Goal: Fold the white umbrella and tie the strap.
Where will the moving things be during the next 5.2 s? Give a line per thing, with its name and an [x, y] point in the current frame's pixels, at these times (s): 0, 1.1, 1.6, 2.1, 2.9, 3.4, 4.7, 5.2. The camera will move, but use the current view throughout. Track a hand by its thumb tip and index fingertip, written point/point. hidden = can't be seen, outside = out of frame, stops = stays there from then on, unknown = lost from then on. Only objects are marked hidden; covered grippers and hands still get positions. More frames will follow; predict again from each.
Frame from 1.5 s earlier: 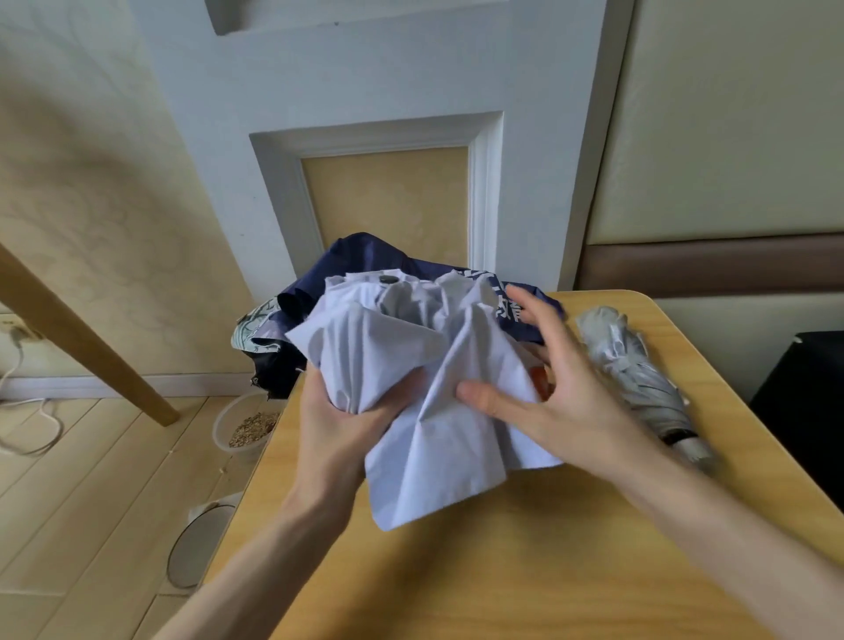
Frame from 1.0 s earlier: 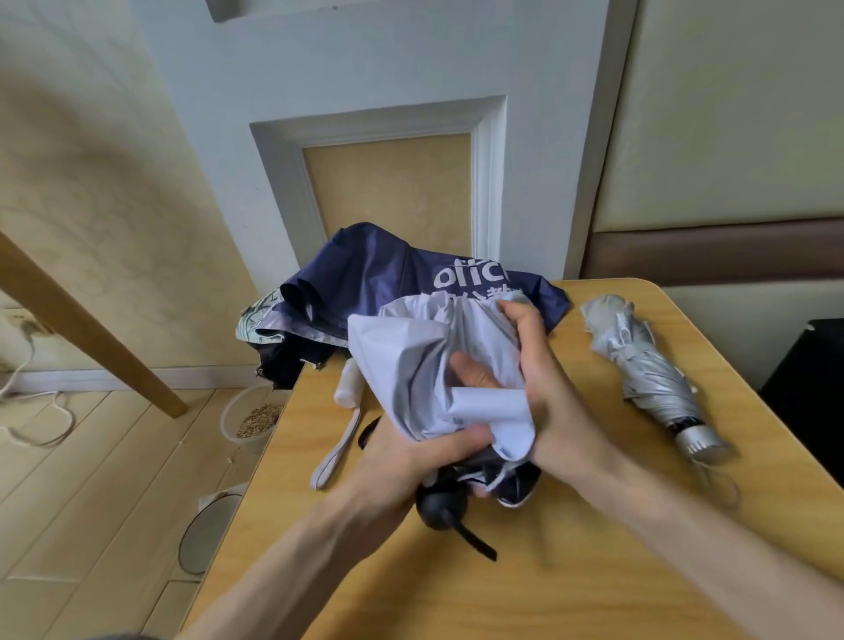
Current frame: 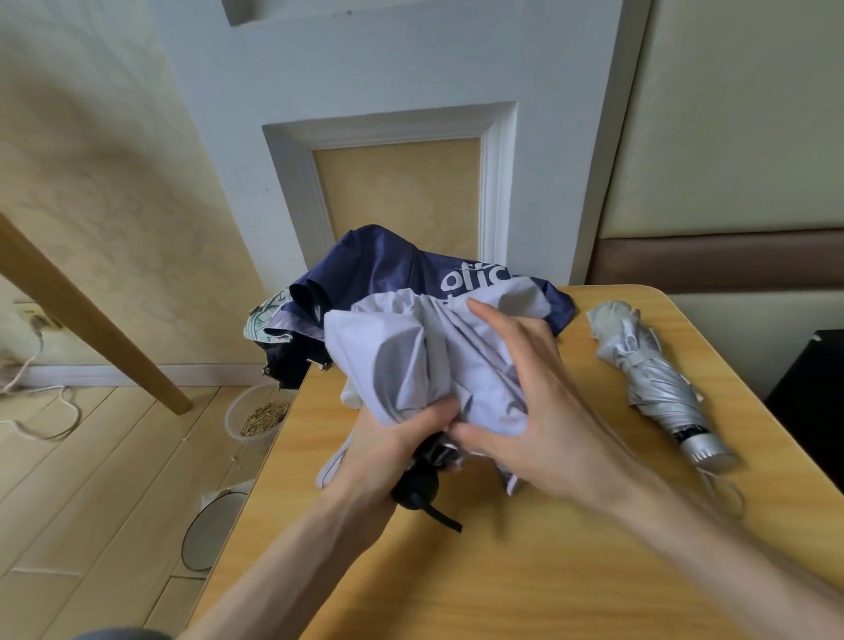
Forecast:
white folding umbrella: [422, 369] [386, 346] [383, 336] [386, 347] [374, 344] [379, 346] [365, 337] [387, 344]
left hand: [461, 406]/[451, 388] [413, 387]/[387, 344] [407, 372]/[359, 326] [409, 386]/[374, 345] [383, 384]/[356, 327] [387, 388]/[357, 318] [382, 375]/[349, 322] [397, 386]/[363, 331]
right hand: [454, 427]/[470, 305] [595, 335]/[604, 302] [596, 333]/[600, 311] [613, 312]/[602, 311] [539, 362]/[524, 373] [552, 363]/[549, 364] [539, 356]/[539, 356] [549, 328]/[551, 354]

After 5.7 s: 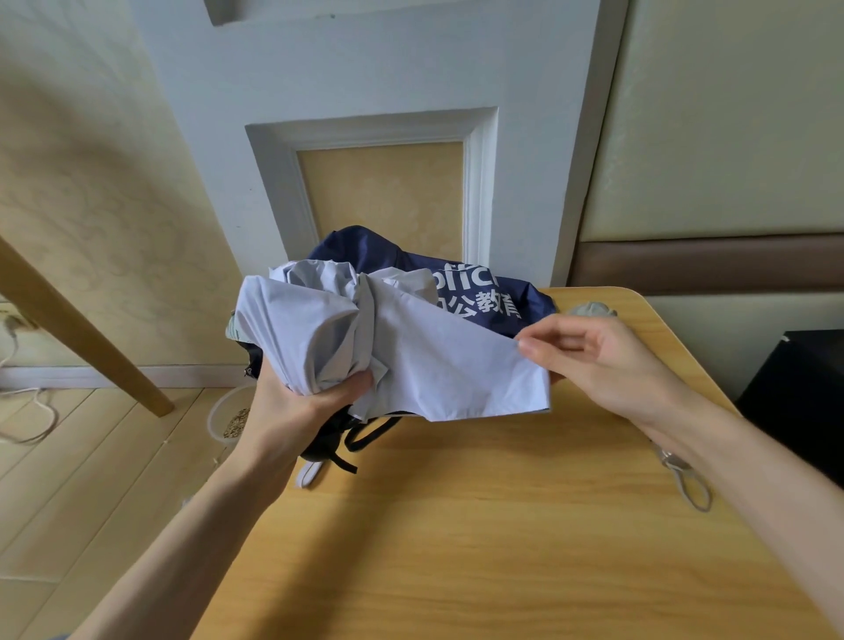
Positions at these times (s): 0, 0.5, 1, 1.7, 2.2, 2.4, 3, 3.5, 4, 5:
white folding umbrella: [363, 343] [356, 342] [372, 347] [375, 349] [388, 358] [397, 366] [372, 345] [373, 348] [366, 345] [341, 334]
left hand: [372, 385]/[335, 332] [368, 384]/[336, 327] [383, 393]/[349, 330] [387, 404]/[365, 366] [398, 405]/[373, 365] [400, 410]/[382, 379] [377, 393]/[347, 346] [380, 396]/[357, 370] [369, 385]/[329, 334] [356, 374]/[306, 326]
right hand: [527, 347]/[514, 342] [523, 363]/[512, 349] [530, 354]/[532, 350] [511, 384]/[498, 383] [499, 394]/[494, 392] [478, 391]/[500, 413] [515, 349]/[512, 366] [501, 405]/[498, 401] [521, 427]/[495, 396] [480, 382]/[498, 351]

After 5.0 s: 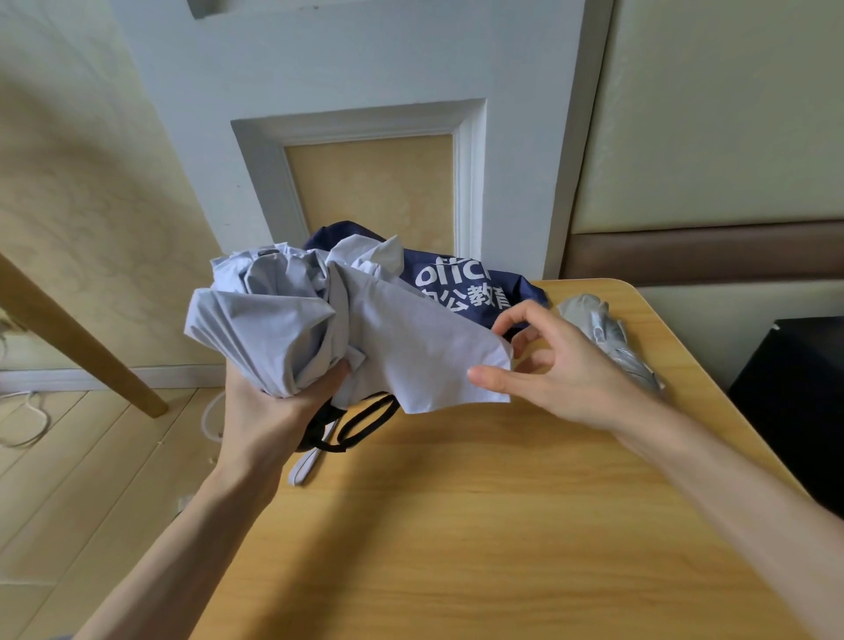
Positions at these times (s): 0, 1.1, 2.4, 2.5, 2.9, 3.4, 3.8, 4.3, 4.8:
white folding umbrella: [330, 330] [348, 341] [352, 345] [350, 344] [358, 345] [360, 355] [356, 353] [343, 333] [393, 377]
left hand: [345, 370]/[294, 322] [332, 362]/[276, 325] [332, 382]/[256, 318] [328, 383]/[254, 319] [356, 374]/[273, 318] [401, 462]/[347, 318] [385, 397]/[344, 322] [345, 386]/[368, 378] [351, 361]/[361, 366]
right hand: [470, 375]/[488, 344] [517, 333]/[513, 309] [510, 329]/[512, 338] [502, 349]/[505, 358] [503, 313]/[492, 322] [349, 283]/[356, 299] [315, 266]/[319, 281] [360, 300]/[391, 242] [339, 319]/[367, 284]

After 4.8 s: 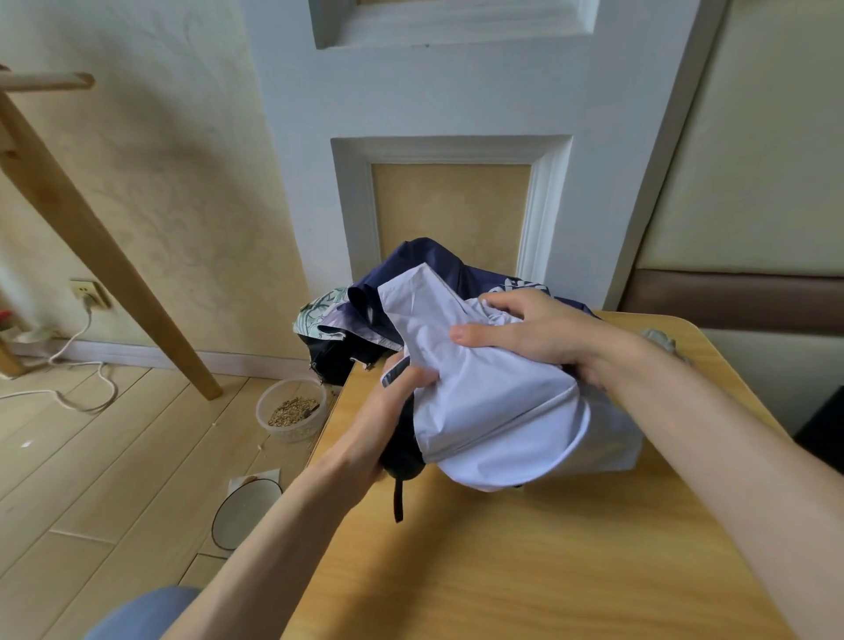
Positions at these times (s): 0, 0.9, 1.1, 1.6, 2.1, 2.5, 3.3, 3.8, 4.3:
white folding umbrella: [481, 389] [486, 380] [474, 367] [423, 340] [425, 347] [425, 351] [432, 358] [428, 346] [425, 345]
left hand: [446, 370]/[447, 376] [487, 386]/[437, 331] [446, 366]/[414, 329] [400, 343]/[357, 319] [401, 358]/[353, 333] [406, 366]/[351, 342] [404, 374]/[344, 352] [410, 360]/[350, 321] [406, 361]/[345, 324]
right hand: [446, 331]/[457, 300] [435, 290]/[455, 316] [474, 246]/[473, 290] [566, 305]/[562, 310] [551, 357]/[563, 309] [567, 368]/[593, 313] [616, 389]/[620, 363] [582, 365]/[569, 386] [594, 372]/[587, 365]

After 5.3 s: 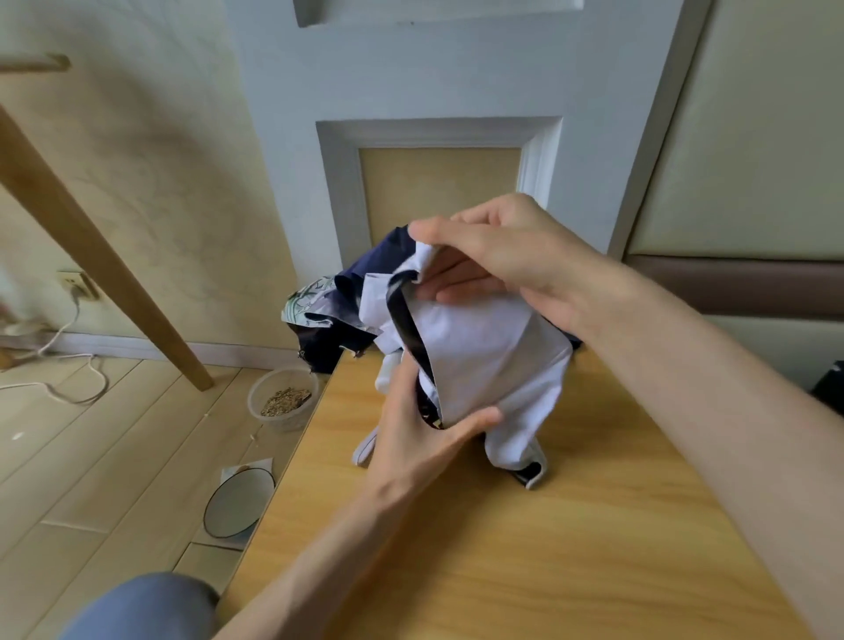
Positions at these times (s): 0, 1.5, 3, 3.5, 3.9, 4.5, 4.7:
white folding umbrella: [472, 354] [471, 350] [386, 322] [393, 326] [391, 324] [395, 316] [395, 315]
left hand: [497, 407]/[447, 338] [472, 402]/[443, 340] [372, 336]/[332, 321] [357, 344]/[316, 335] [350, 338]/[311, 329] [359, 328]/[317, 310] [360, 329]/[320, 308]
right hand: [413, 234]/[417, 265] [436, 238]/[440, 249] [497, 376]/[488, 350] [560, 347]/[560, 320] [553, 326]/[553, 299] [541, 305]/[510, 318] [534, 335]/[548, 358]

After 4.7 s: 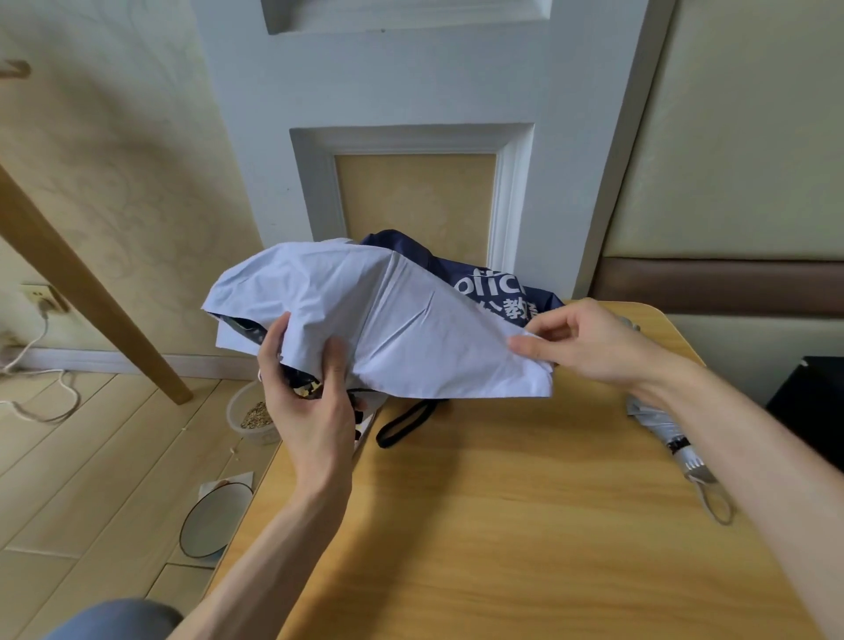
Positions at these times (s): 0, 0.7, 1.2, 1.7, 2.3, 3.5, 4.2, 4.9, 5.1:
white folding umbrella: [367, 323] [378, 318] [405, 310] [416, 310] [424, 329] [423, 315] [423, 309] [432, 342] [409, 330]
left hand: [332, 338]/[290, 317] [450, 402]/[375, 313] [416, 364]/[385, 316] [450, 384]/[401, 318] [439, 386]/[397, 300] [425, 383]/[424, 327] [416, 378]/[403, 314] [440, 387]/[419, 322] [403, 356]/[364, 307]
right hand: [507, 340]/[522, 363] [427, 240]/[414, 235] [416, 238]/[419, 222] [404, 237]/[408, 234] [379, 251]/[392, 248] [411, 226]/[409, 233] [410, 183]/[401, 225] [373, 270]/[403, 266] [435, 214]/[442, 228]

